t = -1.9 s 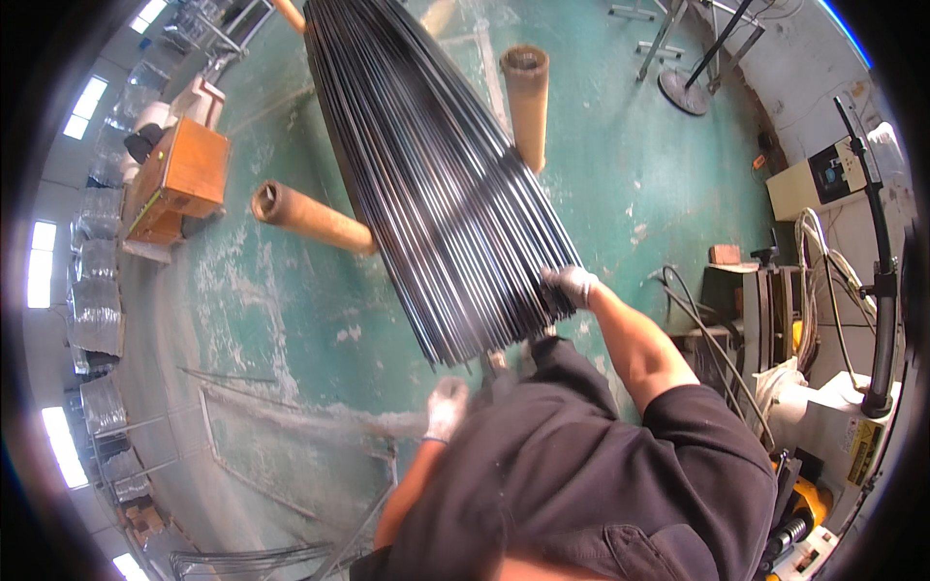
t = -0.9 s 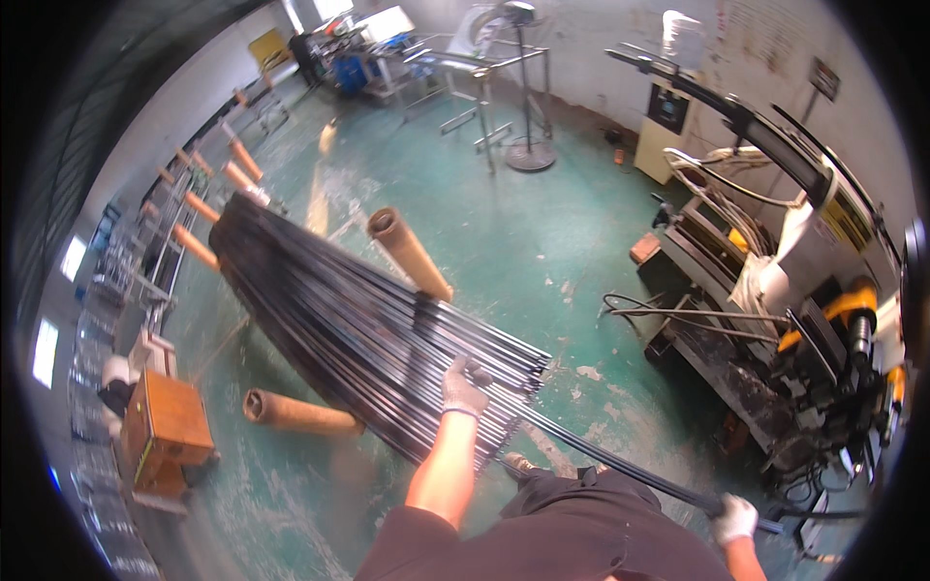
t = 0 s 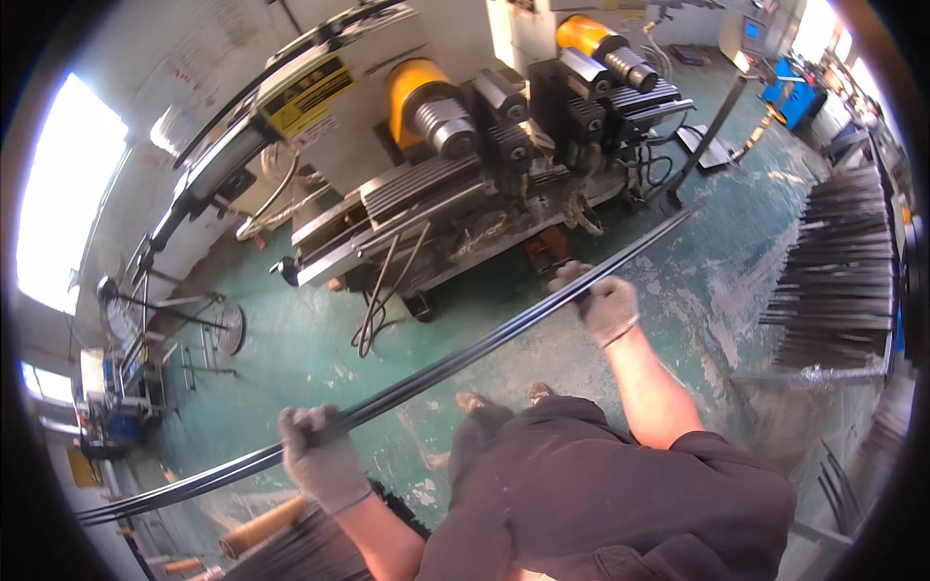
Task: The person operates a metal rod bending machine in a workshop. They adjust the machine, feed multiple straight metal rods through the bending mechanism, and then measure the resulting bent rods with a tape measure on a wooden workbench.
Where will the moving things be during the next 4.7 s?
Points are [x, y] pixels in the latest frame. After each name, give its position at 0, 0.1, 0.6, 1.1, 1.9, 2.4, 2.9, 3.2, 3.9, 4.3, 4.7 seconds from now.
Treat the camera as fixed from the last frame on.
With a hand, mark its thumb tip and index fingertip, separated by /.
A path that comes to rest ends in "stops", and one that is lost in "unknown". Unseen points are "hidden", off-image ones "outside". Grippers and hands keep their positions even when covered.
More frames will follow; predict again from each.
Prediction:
bundle of black metal rods: [453, 363] [458, 323] [469, 222] [513, 153] [548, 135] [555, 135] [551, 137] [546, 139] [554, 135] [541, 138] [577, 131]
left hand: [278, 421]/[288, 415] [289, 368]/[297, 358] [248, 311]/[259, 304] [258, 281]/[274, 271] [313, 245]/[319, 242] [285, 263]/[292, 257] [306, 252]/[310, 248] [298, 264]/[302, 263] [300, 266]/[308, 263] [291, 267]/[308, 253] [259, 337]/[278, 328]
right hand: [594, 286]/[588, 266] [582, 264]/[581, 251] [603, 158]/[588, 165] [571, 114]/[561, 121] [545, 126]/[540, 131] [543, 126]/[545, 137] [571, 114]/[562, 123] [570, 120]/[560, 133] [581, 120]/[571, 132] [569, 129]/[568, 136] [599, 129]/[587, 134]

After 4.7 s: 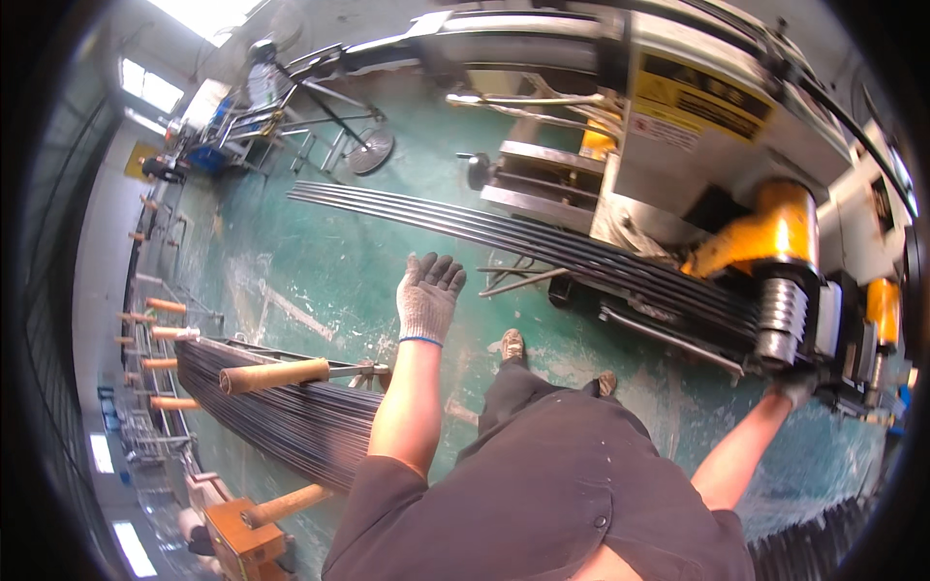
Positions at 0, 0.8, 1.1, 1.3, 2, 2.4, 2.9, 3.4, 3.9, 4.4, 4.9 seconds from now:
bundle of black metal rods: [806, 331] [790, 332] [785, 331] [784, 332] [741, 321] [801, 363] [814, 344] stops
left hand: [408, 255]/[433, 252] [295, 199]/[300, 197] [296, 193]/[305, 189] [296, 197]/[307, 193] [303, 184]/[319, 182] [289, 185]/[308, 181] [381, 252]/[401, 256] [567, 340]/[570, 328] [575, 312]/[575, 316] [543, 315]/[556, 315] [497, 236]/[514, 236]
right hand: [819, 353]/[809, 341] [690, 429]/[679, 427] [690, 411]/[680, 415] [684, 410]/[674, 415] [661, 417]/[653, 424] [645, 407]/[638, 415] [659, 399]/[648, 412] [711, 393]/[702, 402] [676, 473]/[664, 486] [734, 429]/[731, 431] [876, 407]/[879, 406]

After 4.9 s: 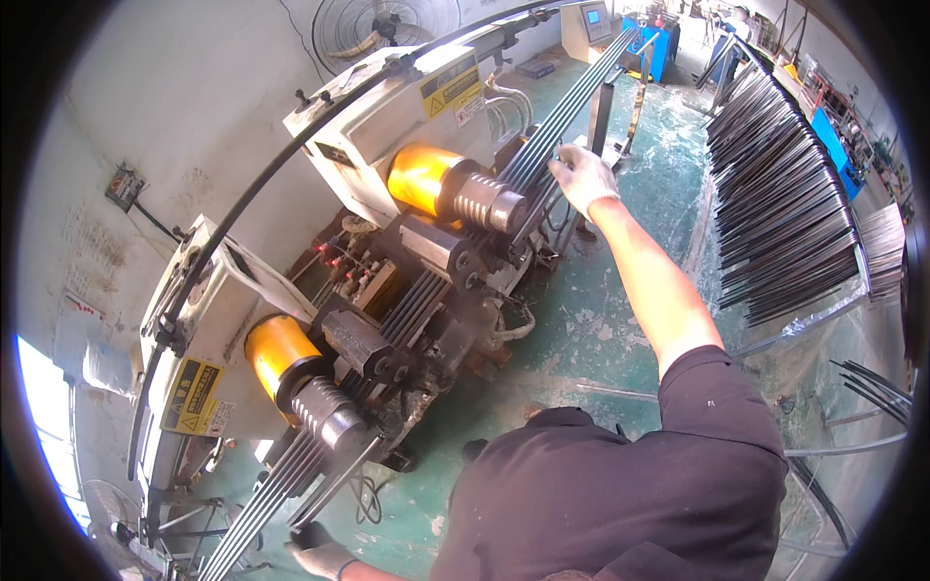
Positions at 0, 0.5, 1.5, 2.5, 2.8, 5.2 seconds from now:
bundle of black metal rods: [410, 314] [407, 315] [399, 320] [405, 348] [411, 346] outside
left hand: [285, 536]/[289, 526] [154, 509]/[156, 514] [71, 323]/[65, 315] [85, 331]/[73, 313] [73, 335]/[66, 321] outside
right hand: [554, 166]/[562, 154] [503, 87]/[509, 66] outside outside outside [423, 343]/[408, 330]

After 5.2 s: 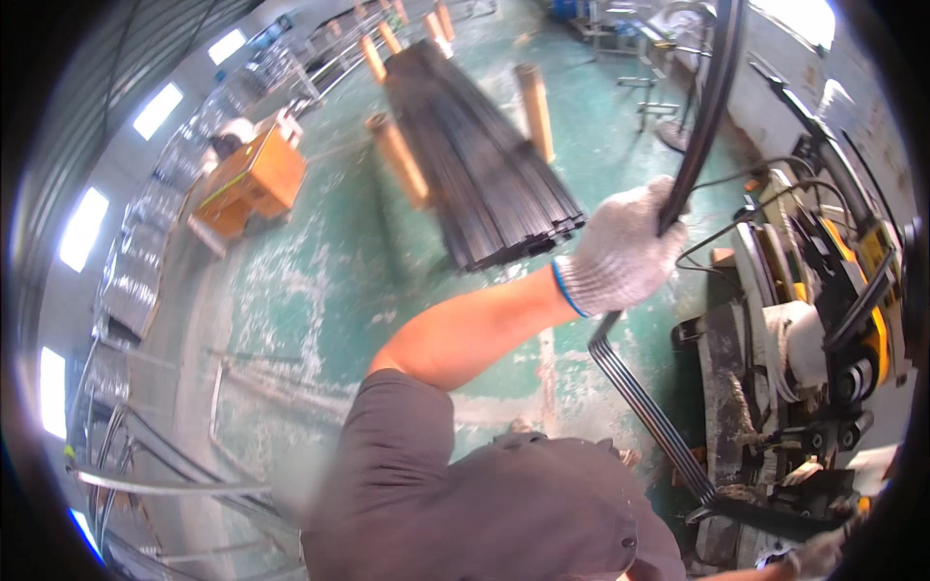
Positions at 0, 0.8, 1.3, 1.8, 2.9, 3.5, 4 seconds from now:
bundle of black metal rods: [651, 421] [359, 272] [314, 237] [334, 197] [388, 173] [402, 169] [403, 169]
left hand: [678, 225]/[674, 204] [267, 213]/[264, 212] [249, 198]/[248, 198] [288, 166]/[288, 162] [373, 124]/[377, 122] [393, 119]/[396, 118] [395, 118]/[399, 119]

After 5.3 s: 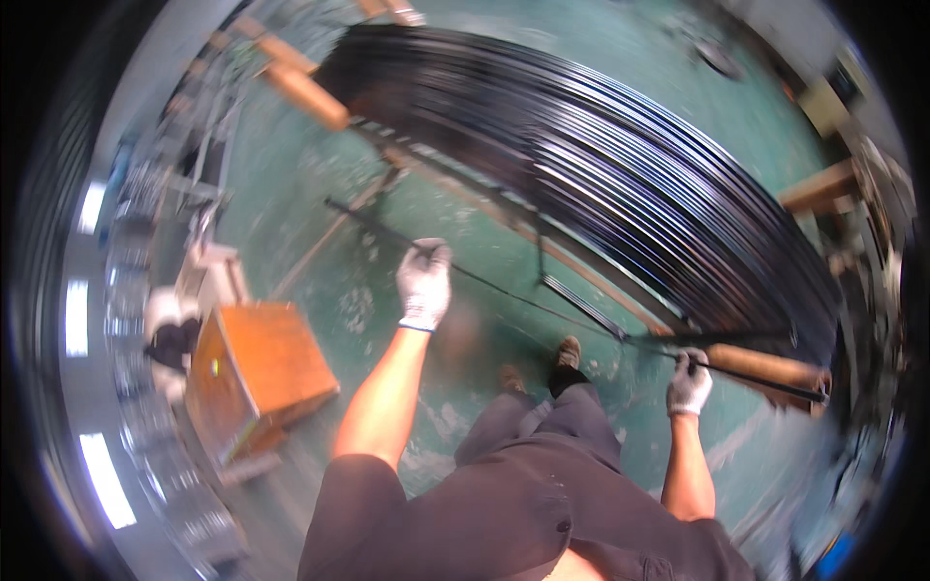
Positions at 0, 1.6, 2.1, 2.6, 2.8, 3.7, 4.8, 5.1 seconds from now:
single U-bent black metal rod: [559, 315] [275, 368] [269, 366] [257, 357] [253, 353] stops
left hand: [445, 247]/[442, 244] [242, 436]/[241, 437] [256, 431]/[256, 433] [262, 400]/[264, 401] [271, 388]/[269, 391] [274, 379]/[274, 387] stops
right hand: [680, 355]/[681, 355] [249, 274]/[255, 270] [236, 299]/[242, 295] [235, 308]/[237, 302] [234, 309]/[233, 306] [242, 323]/[240, 321] [236, 301]/[236, 297] [235, 301]/[236, 298]

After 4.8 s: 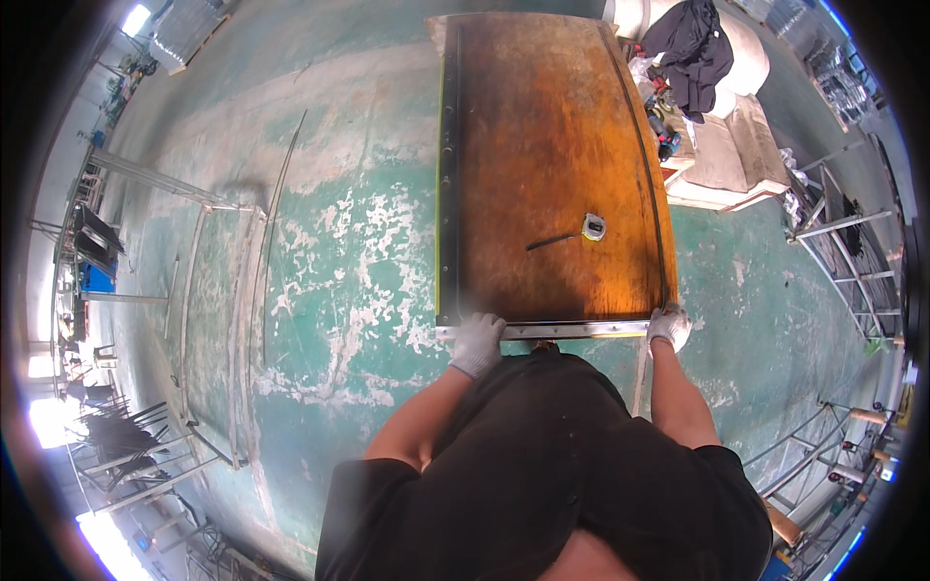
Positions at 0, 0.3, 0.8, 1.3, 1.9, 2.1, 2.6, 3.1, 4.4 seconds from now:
single U-bent black metal rod: [562, 321] [564, 319] [565, 320] [564, 320] [566, 319] [565, 320] [565, 320] [566, 320] [610, 321]
left hand: [497, 340]/[500, 325] [496, 339]/[499, 327] [497, 340]/[498, 328] [497, 340]/[498, 331] [495, 339]/[494, 331] [496, 340]/[494, 331] [496, 339]/[494, 330] [497, 340]/[494, 330] [565, 249]/[572, 245]
right hand: [660, 310]/[667, 307] [661, 309]/[667, 302] [664, 310]/[669, 302] [665, 309]/[672, 302] [665, 310]/[670, 302] [664, 311]/[670, 302] [662, 312]/[671, 303] [664, 311]/[671, 302] [671, 299]/[679, 260]

